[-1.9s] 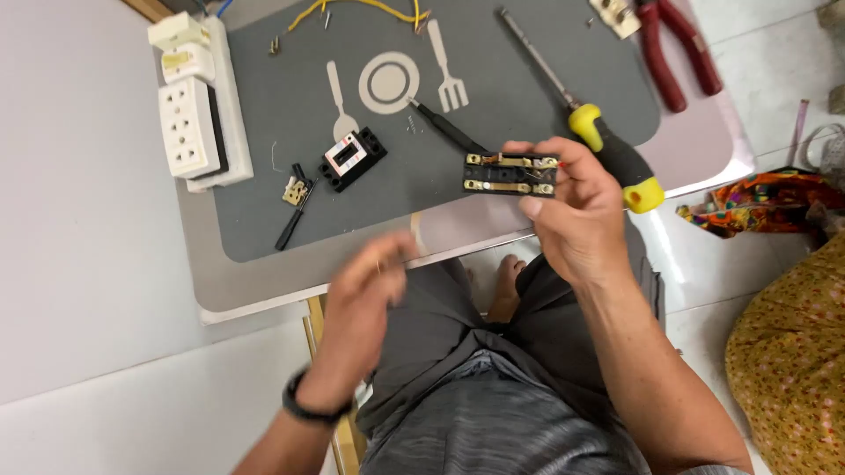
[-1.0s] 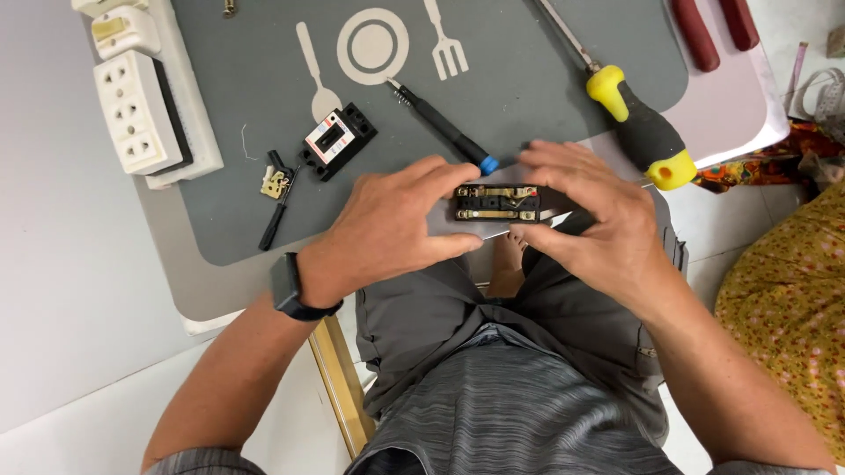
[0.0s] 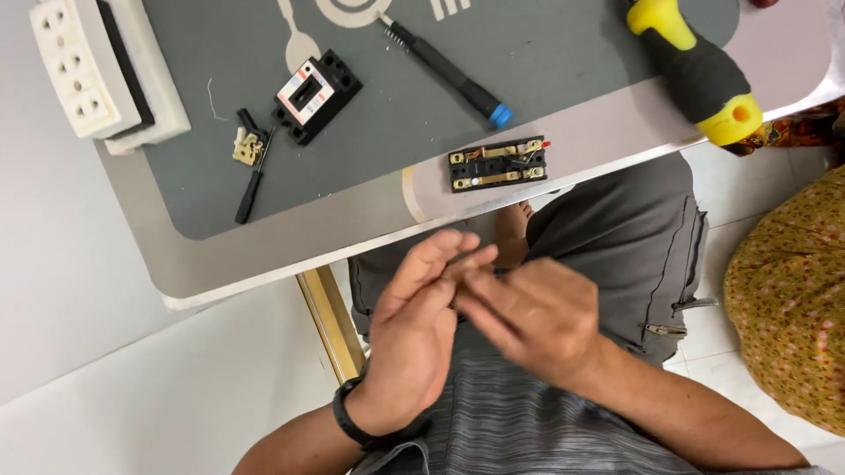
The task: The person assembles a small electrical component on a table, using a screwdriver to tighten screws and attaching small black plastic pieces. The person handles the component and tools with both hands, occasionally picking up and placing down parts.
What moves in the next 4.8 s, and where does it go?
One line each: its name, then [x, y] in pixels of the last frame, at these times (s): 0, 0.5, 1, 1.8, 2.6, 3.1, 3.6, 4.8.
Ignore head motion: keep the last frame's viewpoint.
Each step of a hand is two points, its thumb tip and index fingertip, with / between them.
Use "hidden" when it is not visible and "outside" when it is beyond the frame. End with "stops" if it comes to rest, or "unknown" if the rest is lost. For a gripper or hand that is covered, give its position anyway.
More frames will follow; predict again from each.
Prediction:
small black plastic piece: hidden [491, 279] [517, 281] [471, 253] [513, 282] [531, 280] [524, 272] [492, 249]
left hand: [451, 283]/[459, 239] [506, 288]/[517, 255] [517, 289]/[523, 261] [484, 233]/[469, 226] [504, 291]/[509, 258] [522, 292]/[528, 270] [523, 297]/[526, 294] [490, 263]/[493, 242]
right hand: [457, 299]/[467, 275] [510, 274]/[504, 277] [537, 259]/[526, 298] [487, 240]/[476, 267] [538, 284]/[515, 286] [547, 278]/[538, 293] [529, 277]/[523, 301] [506, 254]/[509, 286]

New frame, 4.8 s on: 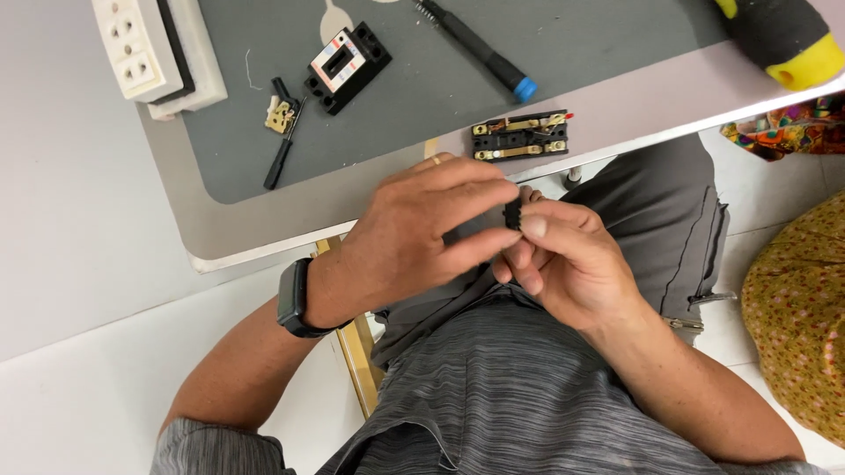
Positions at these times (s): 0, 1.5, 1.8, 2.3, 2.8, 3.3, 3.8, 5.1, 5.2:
small black plastic piece: [512, 212] [517, 217] [510, 169] [528, 139] [526, 137] [523, 133] [525, 136] [518, 130] [517, 133]
left hand: [510, 224]/[514, 204] [515, 229]/[518, 202] [510, 183]/[502, 151] [532, 146]/[522, 127] [521, 154]/[531, 124] [521, 158]/[532, 107] [530, 144]/[519, 129] [514, 142]/[525, 107] [513, 145]/[522, 113]
right hand: [526, 220]/[528, 252] [531, 213]/[514, 230] [560, 197]/[537, 197] [556, 168]/[589, 132] [559, 167]/[586, 130] [559, 171]/[590, 126] [559, 169]/[587, 127] [555, 171]/[573, 134] [554, 171]/[574, 136]

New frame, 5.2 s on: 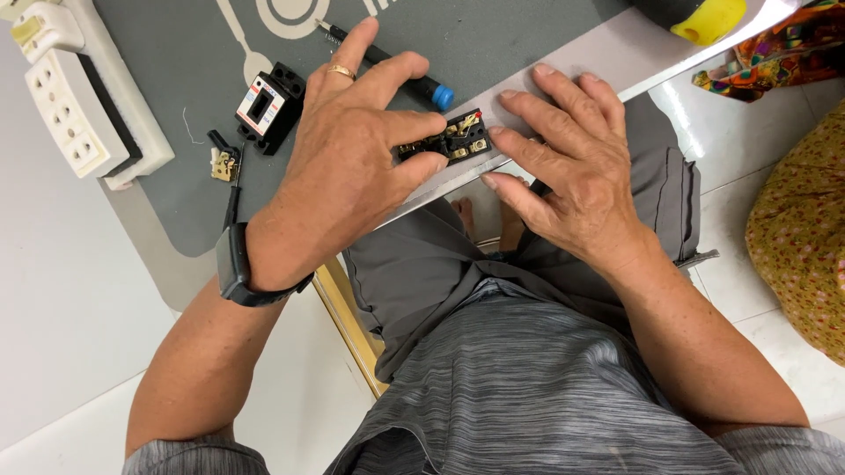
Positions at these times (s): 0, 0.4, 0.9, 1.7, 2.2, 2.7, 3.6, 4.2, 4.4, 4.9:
small black plastic piece: [440, 142] [437, 145] [438, 145] [430, 141] [421, 251] [419, 240] [430, 171] [446, 148] stops
left hand: [440, 155]/[440, 123] [433, 158]/[440, 140] [425, 156]/[422, 149] [417, 151]/[394, 150] [408, 249]/[398, 237] [399, 241]/[399, 229] [426, 173]/[411, 165] [448, 153]/[442, 131] stops
right hand: [480, 174]/[493, 136] [478, 172]/[489, 131] [480, 164]/[493, 125] [521, 179]/[541, 148] [444, 263]/[424, 252] [441, 244]/[441, 272] [508, 176]/[517, 158] [488, 171]/[497, 128] [489, 169]/[500, 132] [488, 172]/[497, 138]

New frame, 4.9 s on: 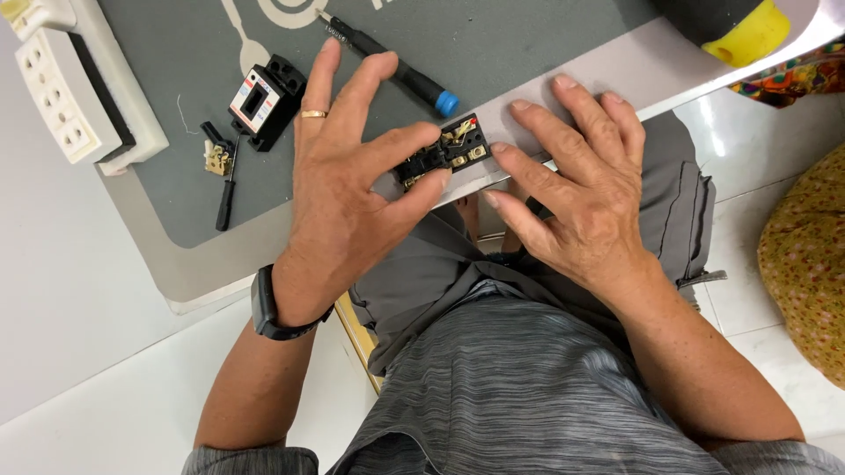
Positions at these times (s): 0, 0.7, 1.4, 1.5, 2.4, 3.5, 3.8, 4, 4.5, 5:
small black plastic piece: [438, 154] [436, 152] [433, 153] [434, 154] [481, 246] [475, 300] [434, 213] [432, 169] [441, 155] [437, 157]
left hand: [443, 161]/[435, 146] [435, 171]/[431, 137] [432, 163]/[431, 143] [433, 168]/[430, 142] [490, 257]/[463, 235] [473, 316]/[478, 291] [440, 221]/[422, 199] [438, 168]/[427, 158] [445, 161]/[440, 146] [437, 163]/[431, 152]
right hand: [486, 186]/[497, 150] [482, 187]/[492, 145] [485, 184]/[490, 145] [484, 182]/[491, 146] [500, 248]/[464, 236] [483, 286]/[480, 312] [523, 215]/[509, 209] [489, 192]/[502, 144] [482, 186]/[494, 149] [486, 183]/[494, 146]

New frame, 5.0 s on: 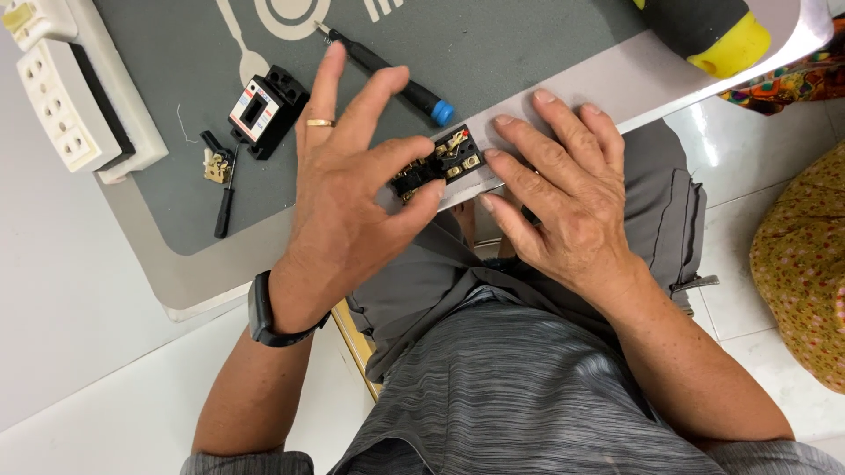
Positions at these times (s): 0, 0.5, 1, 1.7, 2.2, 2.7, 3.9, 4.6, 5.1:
left hand: [434, 172]/[427, 161] [443, 169]/[426, 150] [439, 168]/[417, 154] [440, 163]/[408, 159] [434, 166]/[406, 164] [434, 149]/[405, 162] [440, 169]/[410, 161] [439, 171]/[424, 147] [432, 168]/[426, 155]

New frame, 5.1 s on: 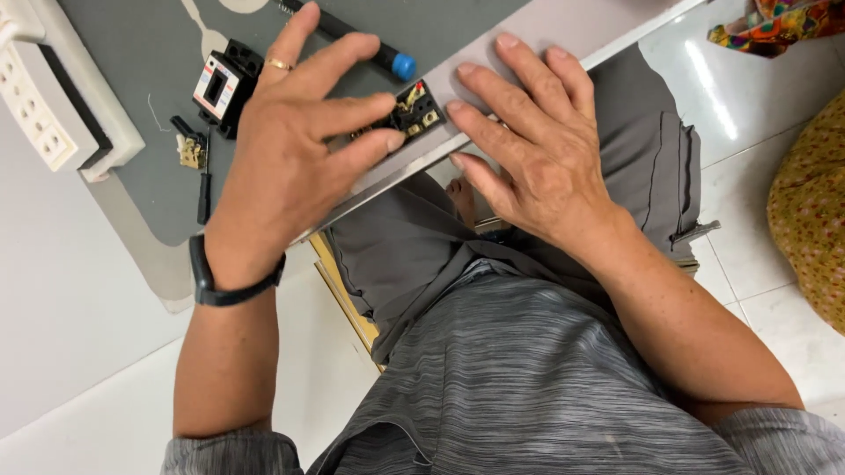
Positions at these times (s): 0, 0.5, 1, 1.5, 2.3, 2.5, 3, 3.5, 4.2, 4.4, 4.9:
black breaker base with brass contacts: [400, 117] [400, 117] [400, 117] [400, 117] [375, 127] [370, 125] [361, 122] stops
small black plastic piece: [395, 120] [390, 122] [389, 131] [378, 135] [374, 126] [372, 123] [374, 121] [380, 121] [379, 120] [377, 119] [293, 101]
left hand: [399, 126]/[393, 112] [396, 127]/[390, 111] [387, 139]/[391, 123] [377, 141]/[376, 135] [368, 124]/[379, 123] [365, 129]/[383, 114] [366, 131]/[383, 112] [371, 126]/[387, 110] [370, 124]/[387, 105] [366, 123]/[384, 106] [305, 117]/[293, 86]
right hand: [452, 154]/[451, 106] [453, 161]/[456, 116] [439, 156]/[446, 111] [399, 158]/[402, 95] [401, 152]/[409, 96] [401, 152]/[412, 94] [395, 153]/[406, 98] [395, 150]/[408, 94] [395, 150]/[410, 92] [396, 149]/[411, 93] [400, 140]/[414, 88]

